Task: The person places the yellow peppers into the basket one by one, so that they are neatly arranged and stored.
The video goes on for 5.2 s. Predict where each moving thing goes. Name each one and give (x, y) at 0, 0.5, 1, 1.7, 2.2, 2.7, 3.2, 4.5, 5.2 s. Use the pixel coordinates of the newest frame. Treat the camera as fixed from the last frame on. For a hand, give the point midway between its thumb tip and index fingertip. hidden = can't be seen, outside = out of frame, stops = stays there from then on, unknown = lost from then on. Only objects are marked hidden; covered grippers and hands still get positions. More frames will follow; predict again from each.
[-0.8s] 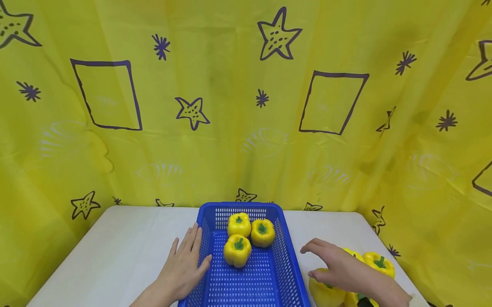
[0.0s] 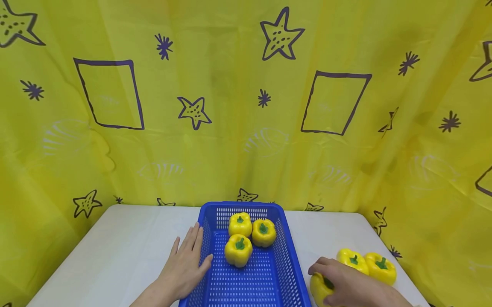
yellow bell pepper: (326, 289) (325, 289) (321, 283) (319, 274) (317, 259) (310, 242) (300, 235) (269, 248) (266, 251)
right hand: (318, 293) (319, 291) (315, 284) (317, 274) (316, 259) (309, 243) (299, 237) (268, 249) (264, 253)

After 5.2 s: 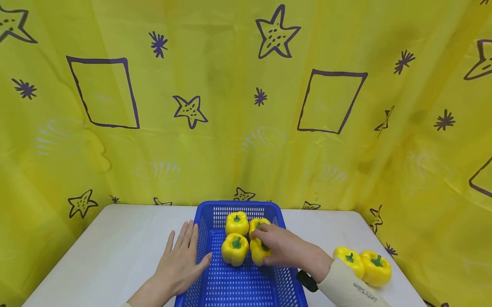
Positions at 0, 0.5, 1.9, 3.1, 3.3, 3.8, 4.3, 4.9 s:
right hand: (261, 251) (261, 251) (265, 246) (304, 242) (310, 245) (319, 250) (330, 256) (338, 259)

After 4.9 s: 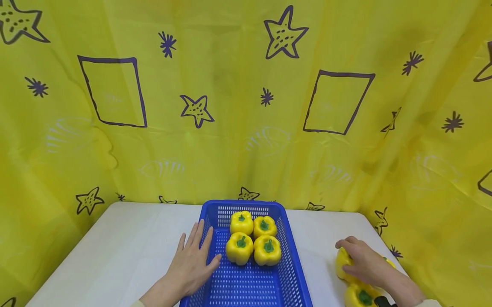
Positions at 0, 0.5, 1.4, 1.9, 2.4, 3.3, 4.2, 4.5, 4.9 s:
yellow bell pepper: (350, 264) (347, 263) (343, 260) (337, 252) (331, 242) (316, 233) (292, 239) (282, 243) (273, 250)
right hand: (343, 260) (345, 260) (339, 259) (335, 247) (330, 237) (313, 228) (286, 237) (279, 240) (270, 247)

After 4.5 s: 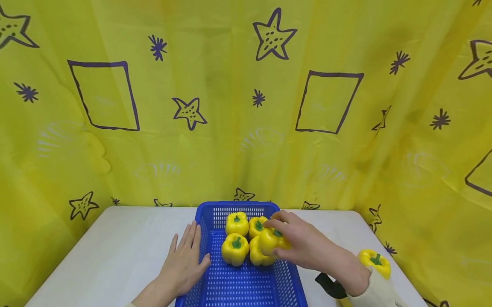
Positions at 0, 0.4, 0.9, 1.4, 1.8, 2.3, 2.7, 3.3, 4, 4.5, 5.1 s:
yellow bell pepper: (274, 242) (266, 249) (258, 258) (247, 266) (240, 273) (236, 279) stops
right hand: (273, 239) (264, 246) (256, 256) (244, 267) (235, 273) (232, 282) (229, 283) (230, 282) (233, 275) (249, 265) (272, 259)

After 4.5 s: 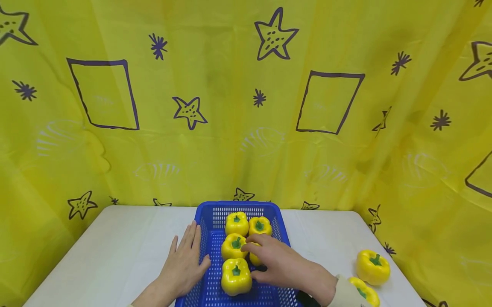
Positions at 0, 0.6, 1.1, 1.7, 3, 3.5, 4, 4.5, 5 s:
yellow bell pepper: (364, 293) (364, 293) (364, 293) (364, 293) (364, 293) (355, 296) (353, 293) (340, 284) (328, 271)
right hand: (250, 266) (272, 259) (290, 259) (309, 260) (342, 290) (346, 296) (344, 295) (338, 282) (329, 269)

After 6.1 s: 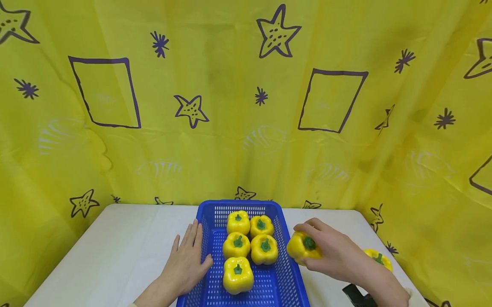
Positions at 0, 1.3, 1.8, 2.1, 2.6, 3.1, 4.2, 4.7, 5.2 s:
yellow bell pepper: (304, 247) (271, 272) (270, 277) stops
right hand: (300, 248) (267, 274) (266, 280) (265, 285) (267, 280) (277, 260) (324, 251) (339, 252) (359, 255)

